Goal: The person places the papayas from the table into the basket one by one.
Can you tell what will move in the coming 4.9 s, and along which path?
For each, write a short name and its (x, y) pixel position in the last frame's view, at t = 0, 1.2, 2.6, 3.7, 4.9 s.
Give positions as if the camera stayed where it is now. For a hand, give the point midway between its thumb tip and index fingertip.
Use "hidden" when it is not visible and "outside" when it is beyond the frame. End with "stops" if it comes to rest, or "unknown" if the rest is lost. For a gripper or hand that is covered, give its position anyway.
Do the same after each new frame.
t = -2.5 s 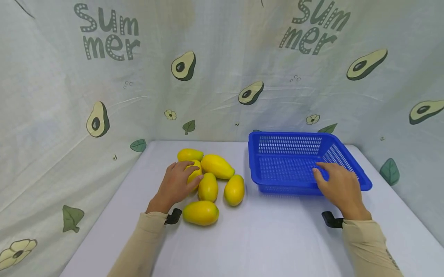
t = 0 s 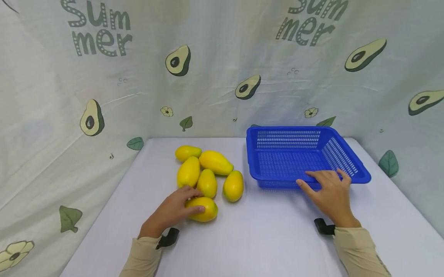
yellow papaya: (201, 209) (204, 206) (204, 203) (215, 181) (225, 161)
left hand: (205, 206) (207, 204) (206, 204) (218, 183) (229, 161)

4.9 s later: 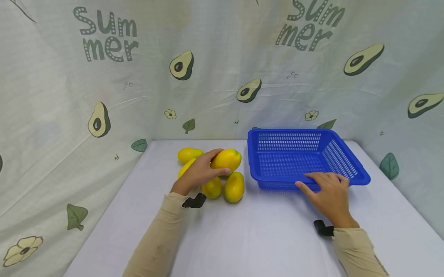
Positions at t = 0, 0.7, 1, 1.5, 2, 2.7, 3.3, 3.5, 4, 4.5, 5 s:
yellow papaya: (225, 162) (231, 159) (236, 154) (245, 150) (253, 148) (257, 139) (266, 137) (268, 137) (270, 133) (275, 133) (268, 151)
left hand: (229, 161) (232, 157) (239, 153) (248, 149) (256, 149) (260, 142) (270, 137) (271, 137) (274, 135) stops

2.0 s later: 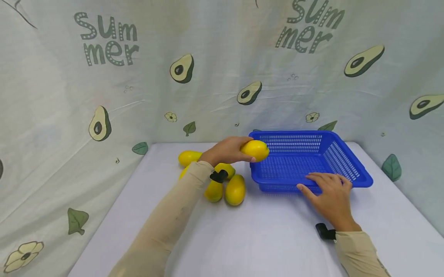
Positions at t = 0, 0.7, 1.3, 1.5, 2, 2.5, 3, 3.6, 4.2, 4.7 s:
yellow papaya: (254, 151) (259, 141) (267, 140) (269, 139) (271, 136) (276, 135) (269, 153) stops
left hand: (257, 151) (261, 144) (271, 139) (272, 140) (275, 137) (279, 138) (278, 138) (264, 144) (249, 147) (244, 163)

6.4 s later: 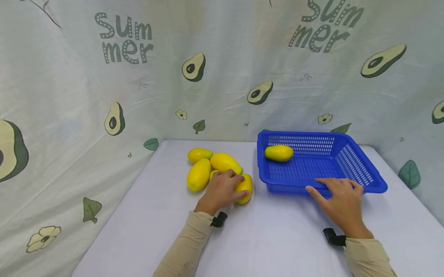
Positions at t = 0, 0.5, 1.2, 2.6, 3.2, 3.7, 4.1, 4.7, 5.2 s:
yellow papaya: (243, 189) (244, 187) (246, 188) (246, 176) (244, 174) (243, 172) (242, 167) (244, 159) (248, 155)
left hand: (248, 189) (250, 191) (248, 192) (247, 177) (243, 177) (244, 173) (243, 168) (245, 161) (249, 157)

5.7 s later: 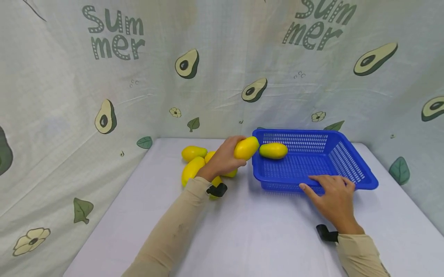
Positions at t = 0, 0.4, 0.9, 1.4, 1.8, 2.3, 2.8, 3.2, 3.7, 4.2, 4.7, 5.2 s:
yellow papaya: (246, 148) (252, 150) (256, 148) (263, 142) (267, 137) (275, 130) (283, 134) (284, 137) (285, 141) (331, 176) stops
left hand: (247, 150) (253, 150) (257, 150) (265, 143) (268, 137) (276, 129) (286, 131) (289, 135) (291, 139) (280, 135) (267, 139) (255, 146)

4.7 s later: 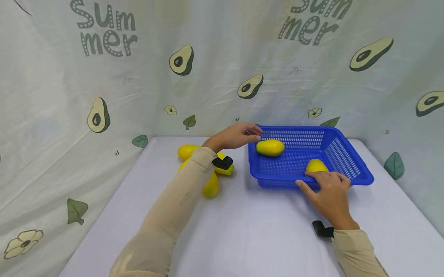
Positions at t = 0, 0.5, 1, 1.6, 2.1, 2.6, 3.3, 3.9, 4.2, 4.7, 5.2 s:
left hand: (263, 137) (251, 144) (236, 149) (213, 157) (206, 161) (193, 159) (188, 165) (187, 166) stops

